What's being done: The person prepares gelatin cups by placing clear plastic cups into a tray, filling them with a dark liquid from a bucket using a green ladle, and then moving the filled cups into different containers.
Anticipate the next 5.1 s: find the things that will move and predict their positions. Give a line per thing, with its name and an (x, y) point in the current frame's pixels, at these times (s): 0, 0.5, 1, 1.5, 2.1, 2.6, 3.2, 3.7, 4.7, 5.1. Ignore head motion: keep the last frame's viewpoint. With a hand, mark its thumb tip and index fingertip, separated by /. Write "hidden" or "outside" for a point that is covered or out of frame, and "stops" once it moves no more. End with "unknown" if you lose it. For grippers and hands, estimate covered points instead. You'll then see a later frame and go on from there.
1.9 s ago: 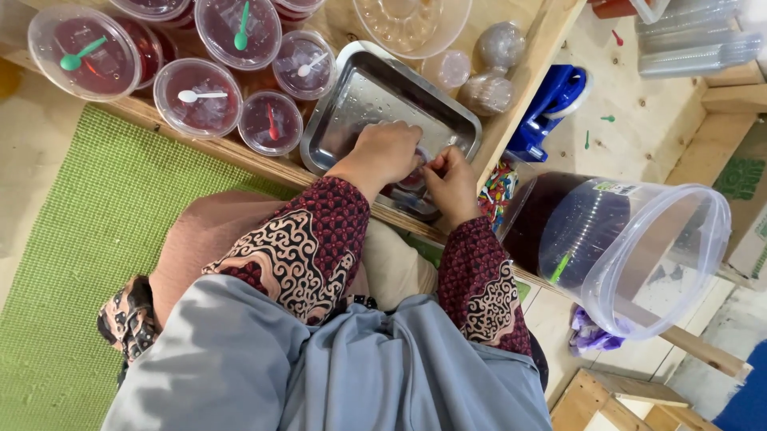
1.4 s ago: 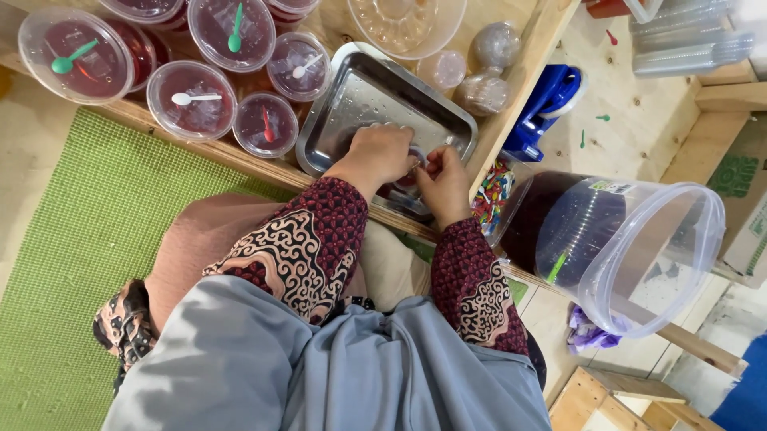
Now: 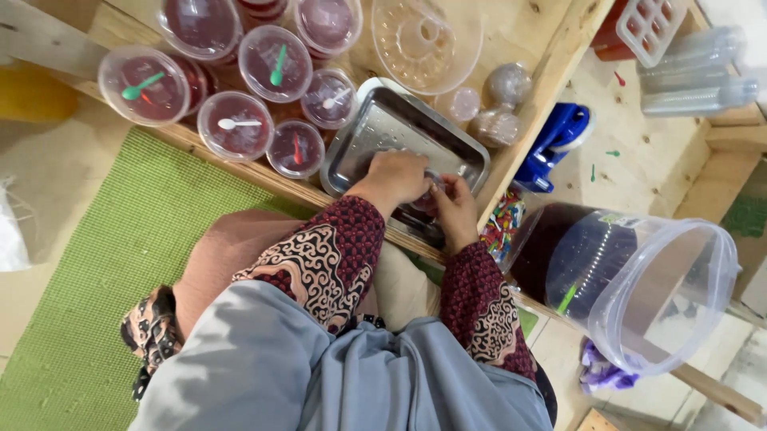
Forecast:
lidded gelatin cup with yellow spoon: (427, 194) (428, 190) (441, 183) (439, 134) (353, 40) (359, 45) (357, 74) stops
left hand: (427, 178)/(421, 167) (422, 179)/(422, 166) (427, 181)/(430, 174) (394, 103)/(400, 67) (308, 38)/outside (330, 41)/(329, 3) (452, 179)/(457, 150) (456, 263)/(462, 236) (445, 161)/(450, 145) (445, 155)/(450, 137)
right hand: (434, 187)/(439, 176) (436, 186)/(438, 179) (407, 201)/(437, 166) (392, 152)/(432, 110) (330, 120)/(334, 102) (362, 171)/(389, 132) (405, 252)/(422, 224) (407, 245)/(416, 225) (451, 117)/(476, 91) (446, 104)/(476, 80)

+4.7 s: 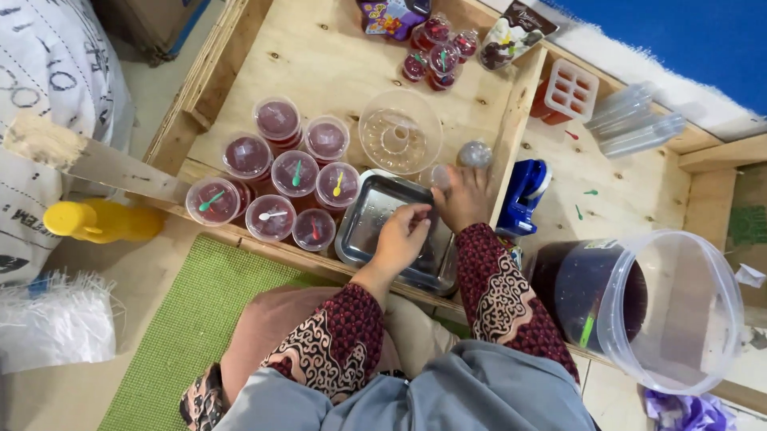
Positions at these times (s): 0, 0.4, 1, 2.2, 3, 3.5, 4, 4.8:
small clear plastic cup: (439, 177) (438, 177) (471, 250) (502, 262) (499, 257) (504, 288) (471, 313) (453, 311)
small clear plastic cup: (441, 175) (439, 174) (469, 249) (490, 213) (532, 179) stops
green plastic ladle: (587, 330) (587, 330) (587, 330) (587, 330) (587, 330) (587, 330) (607, 289) (567, 275)
left hand: (428, 223)/(430, 210) (427, 218)/(428, 204) (458, 259)/(461, 252) (467, 204)/(472, 195) (482, 231)/(487, 211) (538, 341)/(512, 267) (490, 351)/(484, 290) (464, 341)/(470, 287)
right hand: (432, 191)/(447, 167) (427, 182)/(446, 160) (467, 269)/(494, 248) (512, 279)/(529, 263) (510, 273)/(528, 258) (537, 303)/(535, 290) (654, 310)/(645, 301) (570, 318)/(566, 307)

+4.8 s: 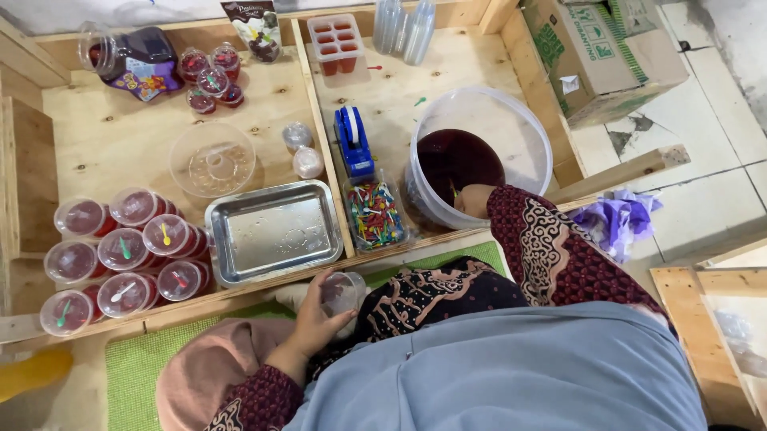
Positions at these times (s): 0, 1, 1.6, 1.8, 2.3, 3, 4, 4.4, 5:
small clear plastic cup: (343, 295) (338, 289) (379, 263) (428, 203) (473, 148) (485, 142) stops
green plastic ladle: (454, 189) (463, 138) (491, 159) (488, 150) (544, 132) (544, 132) (534, 138) (505, 154) (538, 130)
left hand: (356, 313)/(330, 268) (348, 312)/(329, 266) (388, 292)/(374, 238) (445, 233)/(422, 172) (483, 171)/(461, 124) (503, 160)/(469, 123) stops
right hand: (462, 224)/(459, 216) (500, 153)/(502, 146) (526, 147)/(529, 148) (546, 141)/(545, 147) (614, 157)/(613, 157) (631, 180)/(624, 177) (583, 146)/(579, 143) (542, 148)/(544, 146) (606, 153)/(605, 154)

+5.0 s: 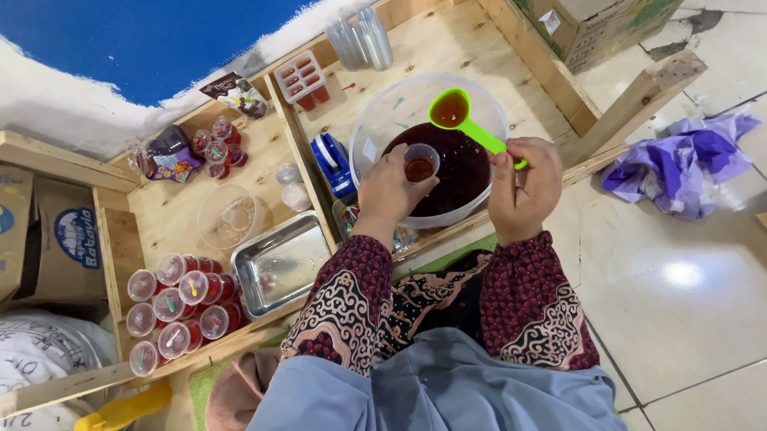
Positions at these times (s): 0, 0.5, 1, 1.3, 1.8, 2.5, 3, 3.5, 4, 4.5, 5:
green plastic ladle: (472, 128) (460, 135) (453, 138) (452, 136) (470, 150) (471, 134) (461, 133) (445, 137) (441, 138) (468, 128) (468, 152)
right hand: (502, 150)/(506, 150) (498, 183)/(506, 181) (488, 195)/(492, 191) (489, 180)/(493, 178) (474, 146)/(473, 144) (501, 140)/(502, 140) (497, 156)/(502, 157) (478, 167)/(480, 166) (473, 170)/(476, 168) (501, 151)/(504, 150) (472, 148)/(475, 146)

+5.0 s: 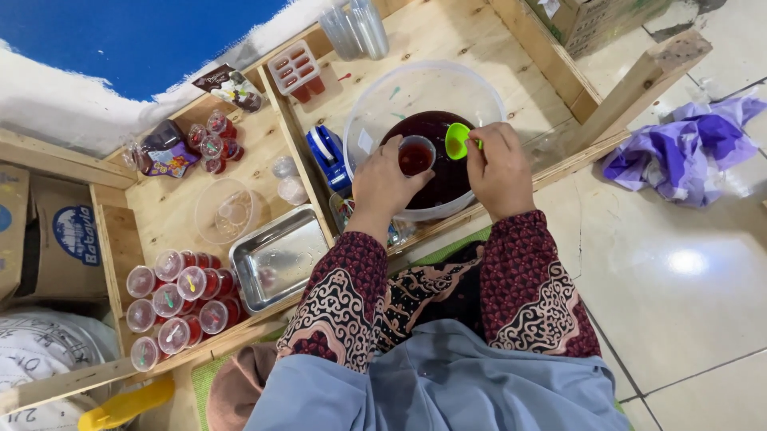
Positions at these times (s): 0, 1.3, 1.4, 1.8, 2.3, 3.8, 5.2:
small clear plastic cup: (415, 156) (414, 154) (414, 154) (414, 154) (418, 156) (413, 160) (323, 386)
green plastic ladle: (465, 141) (456, 117) (453, 120) (444, 127) (449, 127) (440, 226) (440, 226)
left hand: (432, 167)/(396, 137) (430, 169)/(396, 136) (429, 169)/(395, 136) (431, 167)/(396, 136) (435, 170)/(400, 138) (430, 173)/(396, 142) (342, 405)/(308, 361)
right hand: (469, 138)/(471, 136) (493, 151)/(503, 151) (489, 157)/(498, 156) (481, 161)/(487, 161) (488, 155)/(494, 155) (454, 143)/(453, 141) (303, 355)/(298, 354)

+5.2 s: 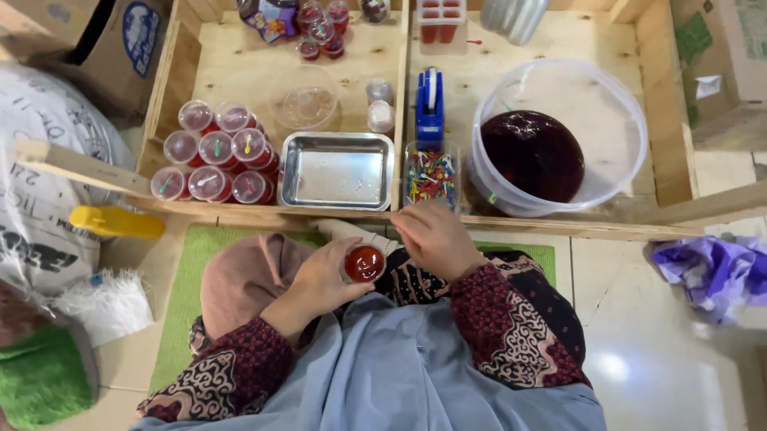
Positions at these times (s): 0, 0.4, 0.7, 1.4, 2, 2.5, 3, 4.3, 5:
small clear plastic cup: (363, 263) (337, 246) (336, 203) (327, 181) (330, 187) (328, 187) (327, 183) (336, 190) (343, 194)
small clear round lid: hidden hidden hidden hidden hidden (299, 105) (308, 112) (348, 193) (343, 194)
small clear round lid: hidden hidden hidden hidden hidden (306, 107) (310, 113) (323, 173) (323, 173)
left hand: (374, 288)/(358, 236) (345, 266)/(330, 225) (346, 220)/(326, 186) (333, 190)/(319, 171) (330, 196)/(323, 175) (330, 194)/(325, 175) (328, 187)/(325, 173) (327, 183)/(333, 180) (335, 193)/(338, 185)
right hand: (399, 223)/(392, 220) (365, 253)/(359, 236) (377, 245)/(368, 225) (383, 207)/(383, 196) (342, 158)/(341, 154) (303, 112)/(299, 99) (318, 112)/(317, 110) (360, 197)/(359, 180) (344, 208)/(348, 178)

